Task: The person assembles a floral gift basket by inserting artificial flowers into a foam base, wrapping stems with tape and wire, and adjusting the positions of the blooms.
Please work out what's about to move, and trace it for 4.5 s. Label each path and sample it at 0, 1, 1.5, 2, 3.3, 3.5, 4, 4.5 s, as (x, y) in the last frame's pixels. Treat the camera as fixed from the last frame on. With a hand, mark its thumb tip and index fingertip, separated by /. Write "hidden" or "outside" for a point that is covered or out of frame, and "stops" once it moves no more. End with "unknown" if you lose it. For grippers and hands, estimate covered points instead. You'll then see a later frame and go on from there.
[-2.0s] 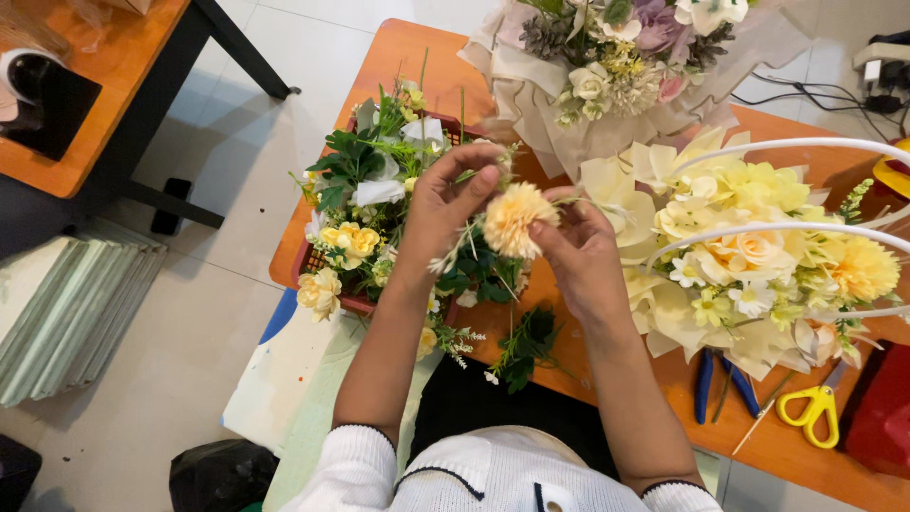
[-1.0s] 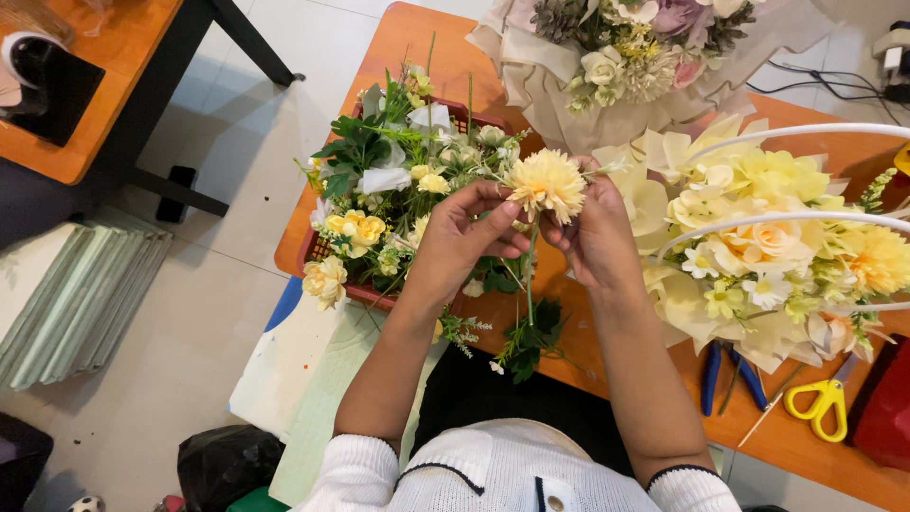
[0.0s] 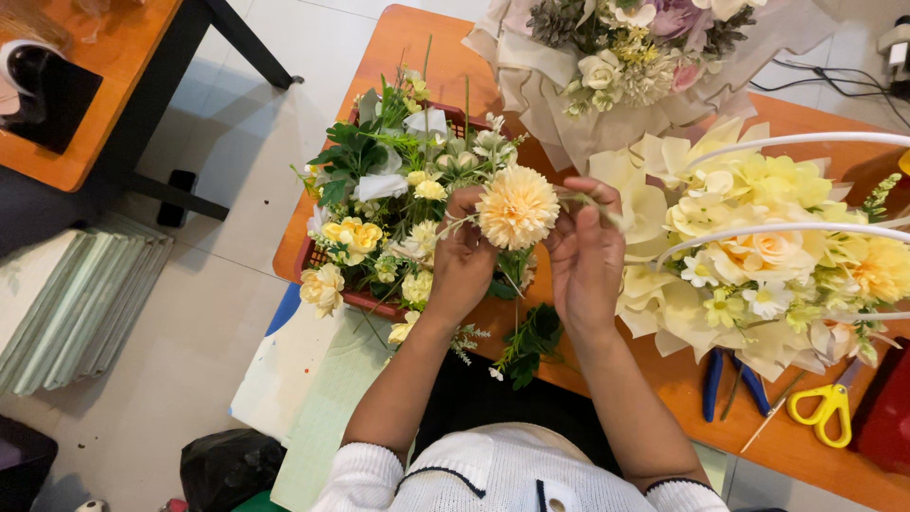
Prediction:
pale yellow pompom flower with stem and white sprigs: (518, 208) (545, 176) (616, 182) (663, 261) (811, 305) (813, 306) (818, 305) (824, 306)
left hand: (505, 217)/(495, 202) (562, 218)/(563, 226) (632, 235)/(633, 234) (694, 305)/(693, 291) (789, 345)/(791, 331) (791, 346)/(793, 335) (799, 347)/(801, 338) (802, 348)/(804, 341)
right hand: (593, 206)/(574, 188) (644, 281)/(651, 230) outside outside (895, 275)/(906, 273) (896, 275)/outside outside (900, 271)/outside

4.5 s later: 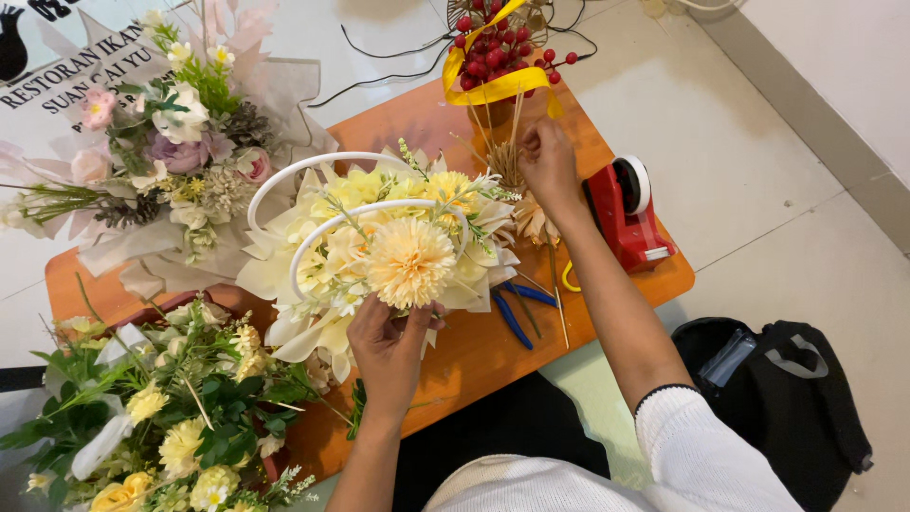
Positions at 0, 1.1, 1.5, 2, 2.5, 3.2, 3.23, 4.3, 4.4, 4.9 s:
pale yellow pompom flower with stem and white sprigs: (411, 263) (425, 239) (458, 234) (492, 205) (472, 211) (458, 208) (458, 208) (465, 207) (466, 206) (494, 196)
thin wooden skewer: hidden hidden (535, 160) (537, 160) (538, 159) (544, 157) (544, 161) hidden hidden (571, 171)
left hand: (425, 302)/(427, 294) (434, 292)/(439, 290) (457, 297)/(457, 282) (489, 290)/(485, 255) (462, 292)/(461, 261) (450, 293)/(448, 262) (450, 291)/(448, 262) (455, 287)/(453, 257) (456, 286)/(454, 255) (483, 282)/(480, 248)
right hand: (520, 155)/(526, 143) (527, 157)/(525, 158) (555, 156)/(556, 150) (531, 162)/(531, 156) (546, 151)/(542, 128) (554, 140)/(557, 125) (550, 148)/(556, 128) (521, 152)/(521, 146) (523, 149)/(522, 144) (593, 157)/(604, 141)

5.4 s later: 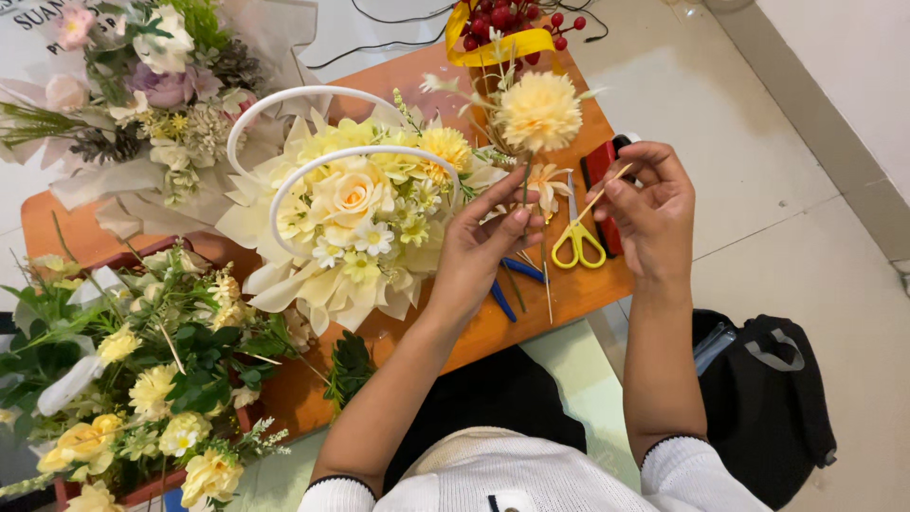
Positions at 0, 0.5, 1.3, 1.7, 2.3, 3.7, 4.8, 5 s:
pale yellow pompom flower with stem and white sprigs: (539, 115) (542, 115) (522, 97) (539, 102) (524, 94) (544, 114) (559, 118) (557, 117)
thin wooden skewer: (600, 195) (565, 225) (553, 227) (539, 241) (549, 225) (543, 243) (558, 250) (559, 248)
left hand: (525, 212)/(522, 172) (535, 215)/(527, 171) (538, 199)/(536, 170) (545, 203)/(544, 177) (534, 191)/(534, 166) (543, 207)/(544, 195) (559, 214)/(558, 206) (563, 214)/(563, 204)
right hand: (610, 182)/(627, 153) (568, 209)/(581, 179) (566, 248)/(582, 262) (545, 235)/(548, 231) (549, 235)/(545, 229) (542, 215)/(539, 216) (558, 231)/(564, 226) (560, 233)/(565, 228)

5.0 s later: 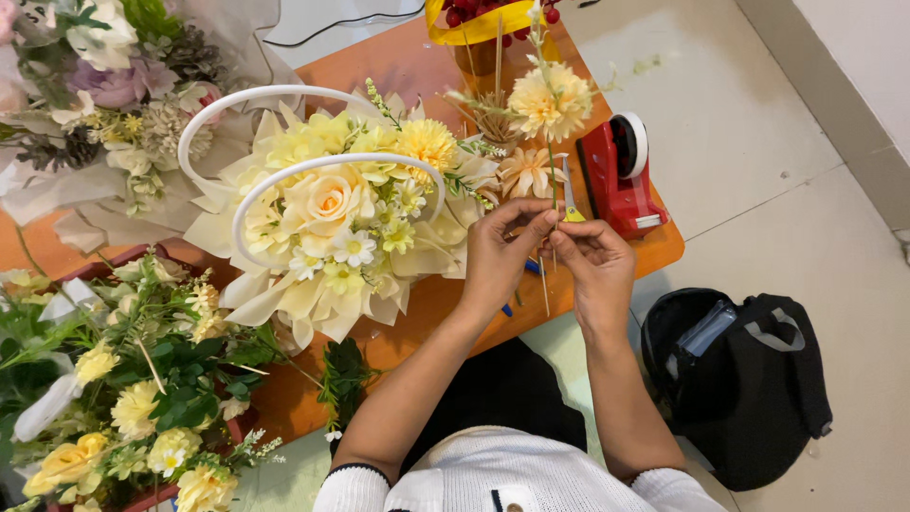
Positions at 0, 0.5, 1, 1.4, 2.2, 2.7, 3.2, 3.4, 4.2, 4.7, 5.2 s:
pale yellow pompom flower with stem and white sprigs: (549, 105) (570, 129) (629, 137) (624, 139) (627, 139) (614, 131) (622, 125) (626, 122) (650, 124) (639, 125) (655, 129)
thin wooden skewer: (555, 249) (578, 246) (618, 244) (611, 244) (614, 243) (608, 239) (580, 237) (581, 239) (583, 248) (585, 253) hidden
piece of clear tape: hidden hidden hidden (650, 191) (639, 209) (650, 238) (597, 210) hidden hidden hidden hidden
left hand: (557, 214)/(557, 203) (580, 222)/(580, 214) (621, 220)/(624, 213) (617, 219)/(620, 212) (622, 219)/(623, 211) (610, 212)/(616, 208) (587, 214)/(597, 198) (587, 216)/(596, 195) (595, 223)/(585, 177) (597, 231)/(579, 173) (586, 224)/(572, 179)
right hand: (555, 231)/(560, 225) (621, 213)/(623, 209) (635, 179)/(641, 182) (658, 191)/(663, 189) (644, 231)/(647, 229) (649, 239)/(650, 232) (598, 217)/(598, 206) (594, 213)/(591, 204) (595, 216)/(604, 197) (592, 222)/(583, 211) (589, 218)/(594, 204)

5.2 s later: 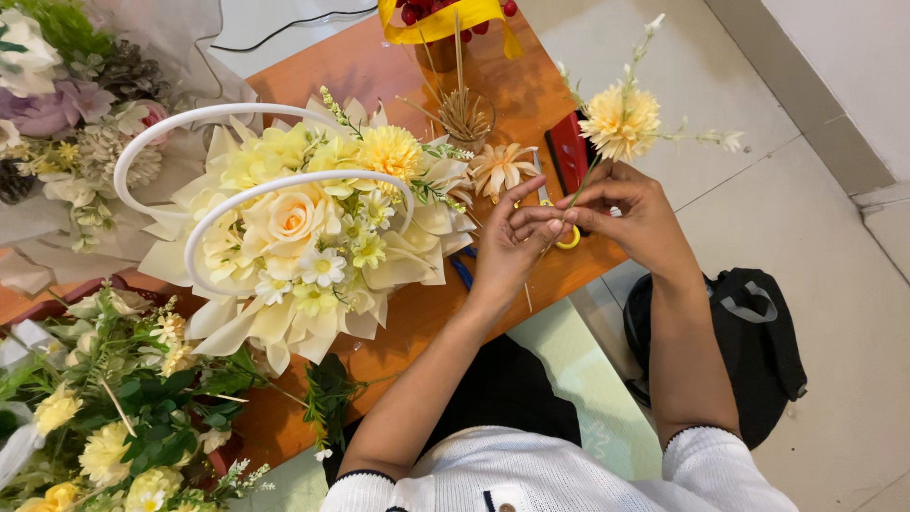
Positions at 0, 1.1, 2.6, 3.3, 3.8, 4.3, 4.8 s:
pale yellow pompom flower with stem and white sprigs: (620, 124) (623, 123) (601, 128) (620, 133) (603, 133) (596, 118) (605, 127)
left hand: (559, 223)/(542, 178) (562, 227)/(557, 201) (554, 232)/(559, 235) (546, 223)/(560, 242) (555, 243)/(553, 264) (552, 230)/(557, 233) (553, 237)/(557, 250)
right hand: (562, 218)/(565, 203) (558, 211)/(569, 209) (558, 228)/(561, 223) (556, 214)/(557, 211) (557, 234)/(548, 230) (555, 214)/(558, 217) (561, 231)/(557, 224)

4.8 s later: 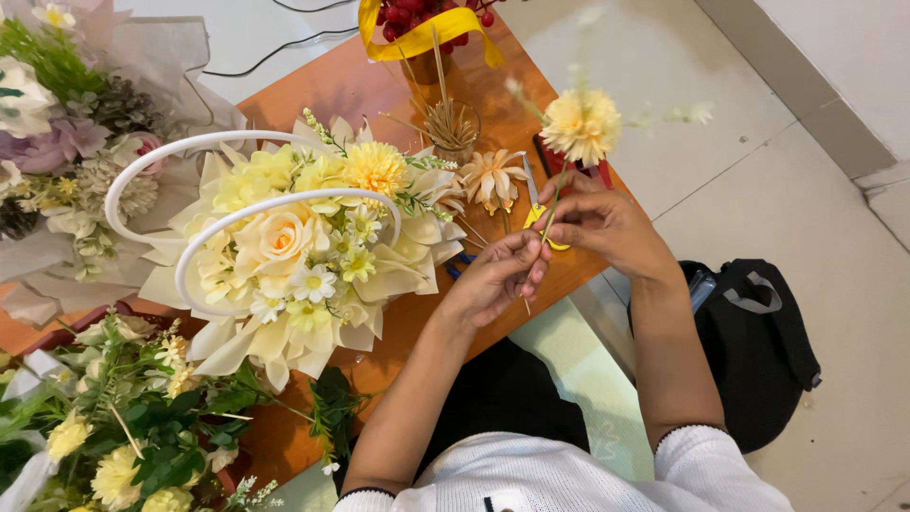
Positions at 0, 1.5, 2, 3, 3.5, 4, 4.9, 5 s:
pale yellow pompom flower with stem and white sprigs: (582, 128) (563, 108) (568, 118) (549, 98) (562, 101) (559, 94) (580, 99) (575, 99)
thin wooden skewer: (537, 260) hidden (526, 267) (525, 262) (524, 259) (522, 256) stops
left hand: (540, 239)/(545, 251) (526, 223)/(538, 226) (536, 235)/(541, 242) (525, 219)/(535, 219) (532, 221)/(542, 232) (526, 215)/(540, 228) stops
right hand: (545, 233)/(541, 226) (531, 212)/(541, 211) (536, 229)/(539, 226) (531, 207)/(537, 207) (529, 212)/(533, 212) (527, 205)/(521, 206) (526, 201)/(532, 211) (523, 202)/(531, 210)

